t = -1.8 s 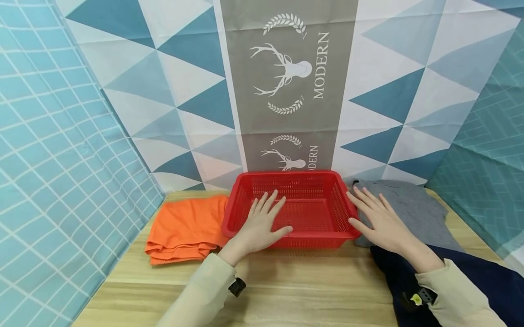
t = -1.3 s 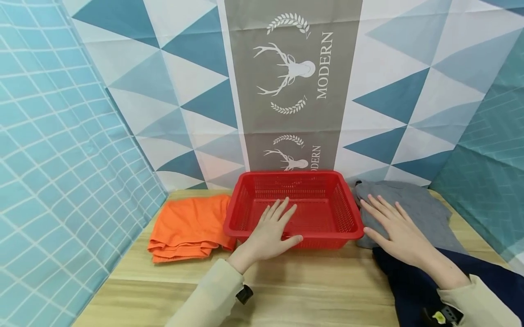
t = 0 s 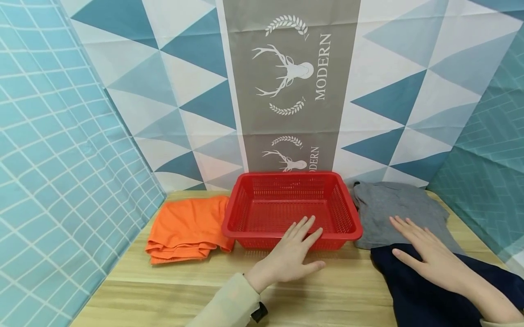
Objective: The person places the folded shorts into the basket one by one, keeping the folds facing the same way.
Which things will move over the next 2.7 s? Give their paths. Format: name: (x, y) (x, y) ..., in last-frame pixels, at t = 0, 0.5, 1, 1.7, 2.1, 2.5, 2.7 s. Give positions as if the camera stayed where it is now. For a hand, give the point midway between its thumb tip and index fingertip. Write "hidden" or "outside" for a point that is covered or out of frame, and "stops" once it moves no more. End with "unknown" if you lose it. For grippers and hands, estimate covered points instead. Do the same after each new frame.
left hand: (321, 248) (330, 253) unknown
right hand: (391, 235) (404, 240) (413, 244) (421, 253) (430, 256) (438, 261) (437, 261)

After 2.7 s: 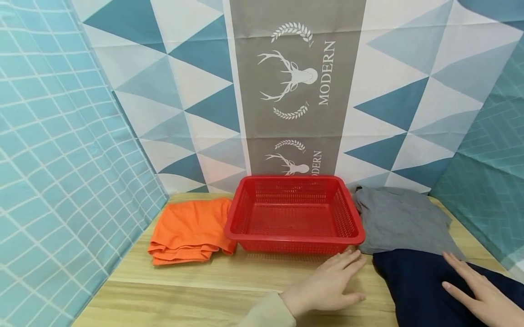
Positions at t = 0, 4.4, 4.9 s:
left hand: (364, 279) (400, 296) (396, 287)

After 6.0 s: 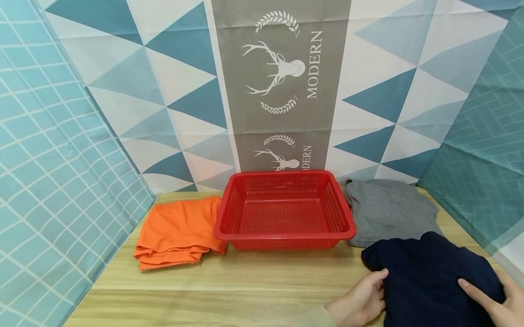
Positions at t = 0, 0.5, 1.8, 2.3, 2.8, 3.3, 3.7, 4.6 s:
navy folded shorts: (433, 282) (424, 277) (407, 268) (388, 260) (363, 244) (344, 232) (327, 222) (306, 208)
left hand: (392, 276) (394, 275) (384, 271) (367, 253) (340, 233) (323, 219) (305, 209) (278, 187)
right hand: (467, 281) (453, 269) unknown

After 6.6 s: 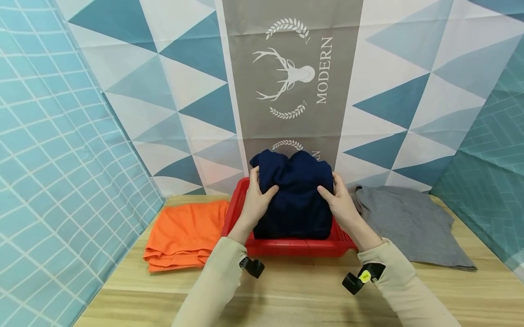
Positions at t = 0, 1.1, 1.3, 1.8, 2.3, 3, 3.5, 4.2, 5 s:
navy folded shorts: (293, 194) (294, 209) (294, 210) (295, 213) (296, 217) (294, 214) (294, 214) (290, 215) (290, 215)
left hand: (268, 176) (268, 196) (267, 198) (263, 202) (270, 205) (282, 223) (283, 221) (297, 212) (320, 216)
right hand: (318, 178) (316, 199) (316, 199) (321, 204) (317, 206) (303, 219) (302, 219) (309, 213) (327, 203)

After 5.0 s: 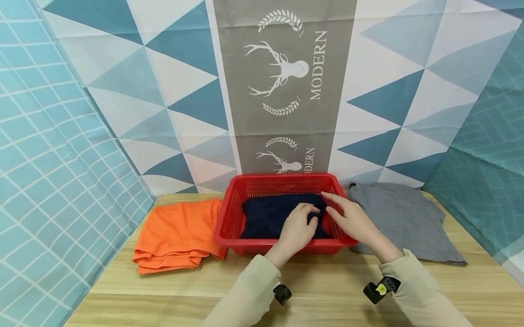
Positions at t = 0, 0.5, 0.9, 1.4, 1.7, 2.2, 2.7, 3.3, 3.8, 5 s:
left hand: (314, 215) (324, 219) (337, 220) (349, 220) (353, 219) (358, 220) (369, 229) (385, 239) (387, 247) (368, 241)
right hand: (321, 202) (330, 201) (339, 203) (348, 203) (352, 201) (361, 202) (370, 201) (387, 201) (398, 203) (424, 213)

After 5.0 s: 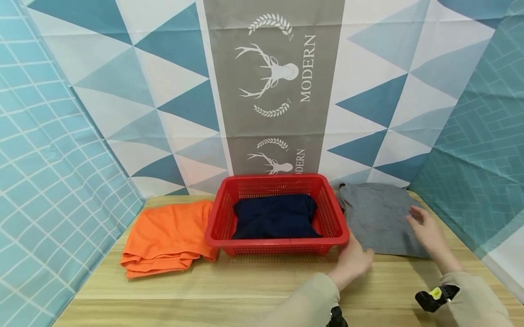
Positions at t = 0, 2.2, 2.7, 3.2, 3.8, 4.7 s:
gray folded shorts: (385, 220) (385, 220) (390, 224) (391, 226) (391, 229) (395, 237)

